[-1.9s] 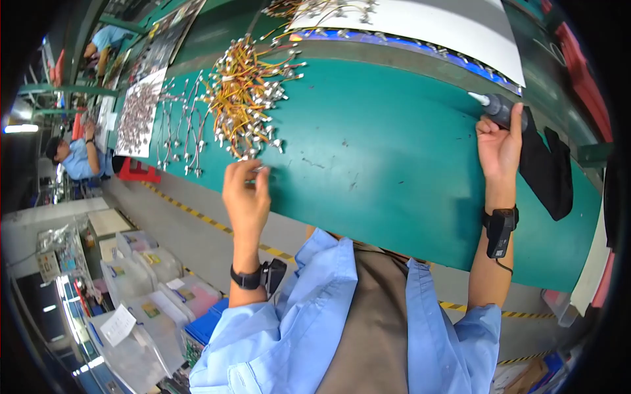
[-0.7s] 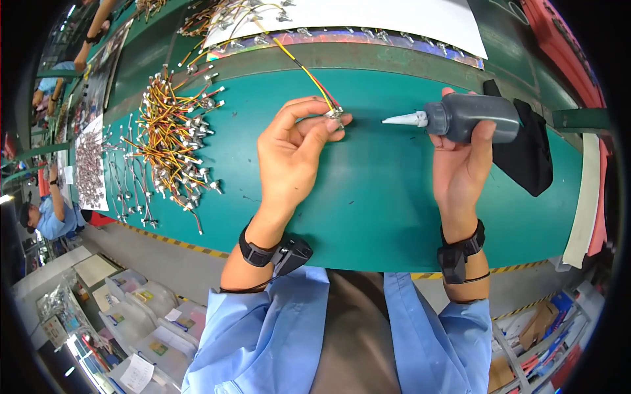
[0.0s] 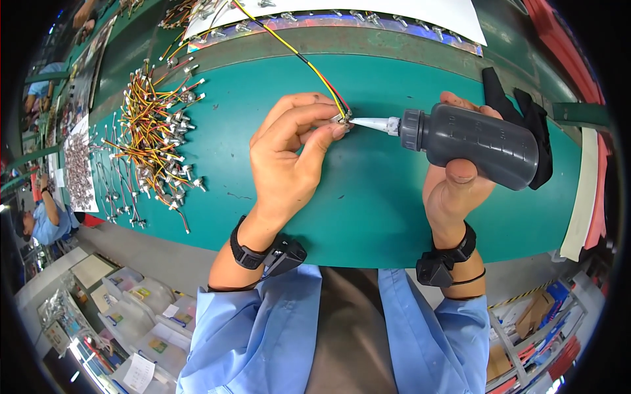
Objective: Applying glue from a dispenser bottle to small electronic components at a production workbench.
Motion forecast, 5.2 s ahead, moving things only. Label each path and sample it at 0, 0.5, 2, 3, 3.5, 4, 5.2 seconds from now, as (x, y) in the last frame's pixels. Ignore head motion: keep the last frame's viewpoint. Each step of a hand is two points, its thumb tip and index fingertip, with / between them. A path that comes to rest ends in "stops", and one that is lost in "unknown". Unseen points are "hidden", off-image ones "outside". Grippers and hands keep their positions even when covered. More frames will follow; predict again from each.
dark grey glue bottle with white nozzle: (467, 141) hidden (468, 132) (453, 88) (449, 88) (448, 90) (448, 82)
potentiometer with yellow, red and black wires: (344, 116) (346, 118) (342, 119) (319, 108) (314, 99) outside hidden
left hand: (332, 129)/(335, 112) (335, 131)/(337, 115) (333, 131)/(337, 116) (317, 120)/(316, 104) (312, 111)/(309, 98) outside (147, 229)/(153, 216)

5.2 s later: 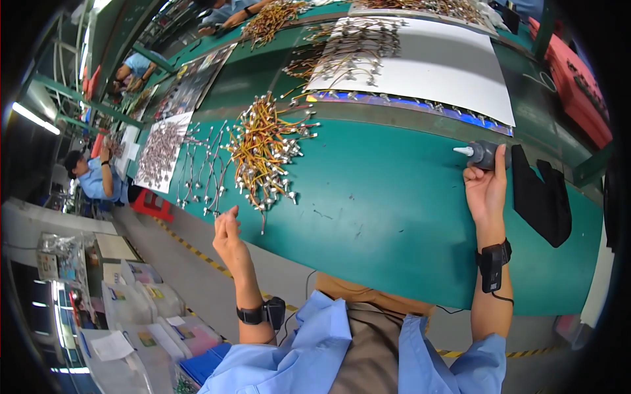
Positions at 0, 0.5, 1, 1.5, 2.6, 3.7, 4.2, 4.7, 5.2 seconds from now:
dark grey glue bottle with white nozzle: (484, 155) (490, 154) (491, 156) (486, 157) (497, 172) (486, 184) stops
potentiometer with yellow, red and black wires: hidden hidden hidden (270, 190) (412, 172) hidden hidden (414, 175) (414, 176)
left hand: (233, 211)/(240, 206) (261, 217)/(260, 211) (300, 202)/(293, 191) (269, 189)/(269, 184) (409, 180)/(409, 159) unknown
right hand: (503, 148)/(484, 146) (505, 148)/(488, 145) (506, 149)/(488, 145) (504, 150)/(488, 152) (518, 180)/(505, 151) (482, 203)/(500, 156) (481, 205)/(501, 156) unknown

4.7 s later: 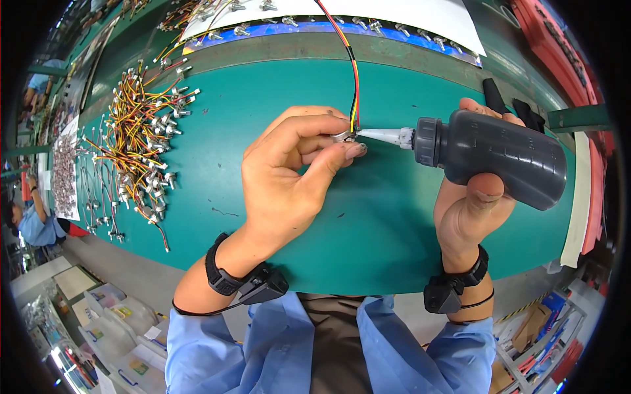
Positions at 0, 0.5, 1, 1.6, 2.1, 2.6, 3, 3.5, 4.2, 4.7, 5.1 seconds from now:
dark grey glue bottle with white nozzle: (489, 153) (488, 150) (490, 148) (460, 96) (458, 97) (454, 102) (455, 94) (458, 92) (452, 94) (452, 96) (453, 99)
potentiometer with yellow, red and black wires: (349, 134) (349, 135) (346, 133) (333, 123) outside outside hidden hidden hidden hidden hidden
potentiometer with yellow, red and black wires: hidden hidden hidden hidden hidden hidden hidden hidden (131, 173) (49, 203) (230, 82)
left hand: (339, 149)/(342, 127) (338, 148)/(342, 129) (337, 147)/(339, 127) (331, 138)/(326, 119) outside outside (192, 150)/(191, 139) (159, 229)/(147, 223) (134, 175)/(129, 166) (40, 217)/(41, 193) (235, 88)/(226, 67)

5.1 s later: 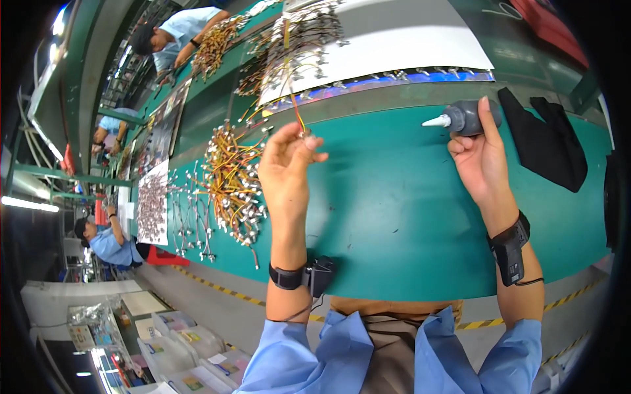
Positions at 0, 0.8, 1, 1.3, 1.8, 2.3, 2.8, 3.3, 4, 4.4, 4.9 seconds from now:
dark grey glue bottle with white nozzle: (467, 118) (473, 120) (472, 120) (474, 135) (466, 163) (465, 163) (461, 164) (461, 162) (462, 159) (464, 159) (464, 147)
potentiometer with yellow, red and black wires: (307, 136) (320, 145) (288, 143) (365, 164) (376, 170) (377, 172) (377, 172) (377, 173) (377, 173) (377, 172) (372, 172)
left hand: (311, 140)/(302, 126) (323, 150)/(318, 132) (301, 150)/(293, 134) (362, 172)/(358, 158) (371, 177)/(368, 165) (373, 179)/(371, 166) stops
right hand: (487, 102)/(469, 108) (499, 104)/(470, 105) (498, 105)/(468, 105) (504, 129)/(469, 106) (460, 197)/(476, 116) (456, 197)/(477, 116) (452, 199)/(470, 117) unknown

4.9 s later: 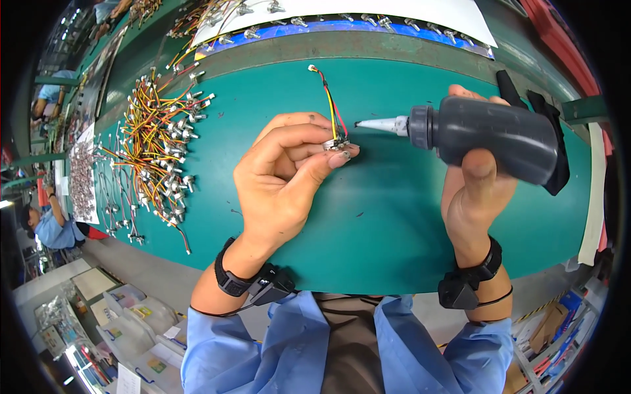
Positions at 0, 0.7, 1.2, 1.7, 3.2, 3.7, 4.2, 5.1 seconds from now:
dark grey glue bottle with white nozzle: (483, 136) (478, 94) (476, 96) (477, 85) (472, 88) (486, 95) (481, 102) hidden
potentiometer with yellow, red and black wires: (336, 142) outside outside hidden hidden hidden hidden hidden
potentiometer with yellow, red and black wires: hidden hidden hidden hidden (124, 168) (330, 120) (339, 131) (355, 138)
left hand: (333, 157)/(330, 137) outside outside (146, 174)/(142, 165) (92, 185)/(105, 145) (328, 119)/(328, 115) (343, 127)/(347, 117) (352, 151)/(350, 129)
right hand: (482, 166)/(493, 92) (501, 87)/(477, 87) (495, 90)/(471, 93) (497, 78)/(478, 77) (497, 80)/(480, 83) (510, 86)/(490, 87) (517, 96)/(480, 79) unknown

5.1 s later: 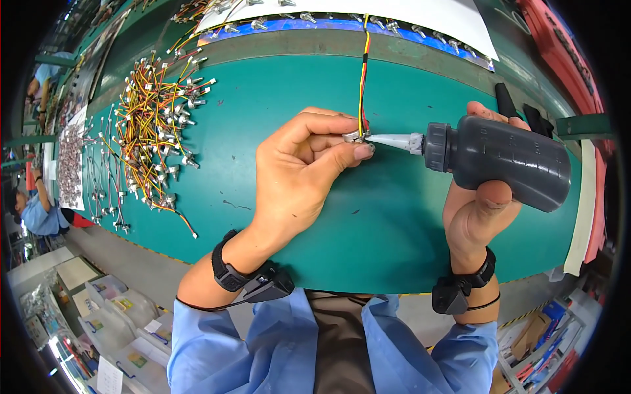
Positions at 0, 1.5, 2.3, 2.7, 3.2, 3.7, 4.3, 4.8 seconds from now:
dark grey glue bottle with white nozzle: hidden hidden (486, 106) (479, 104) (475, 102) (479, 99) (469, 97) (470, 95)
potentiometer with yellow, red and black wires: (357, 135) hidden (348, 127) outside (311, 3) hidden hidden hidden

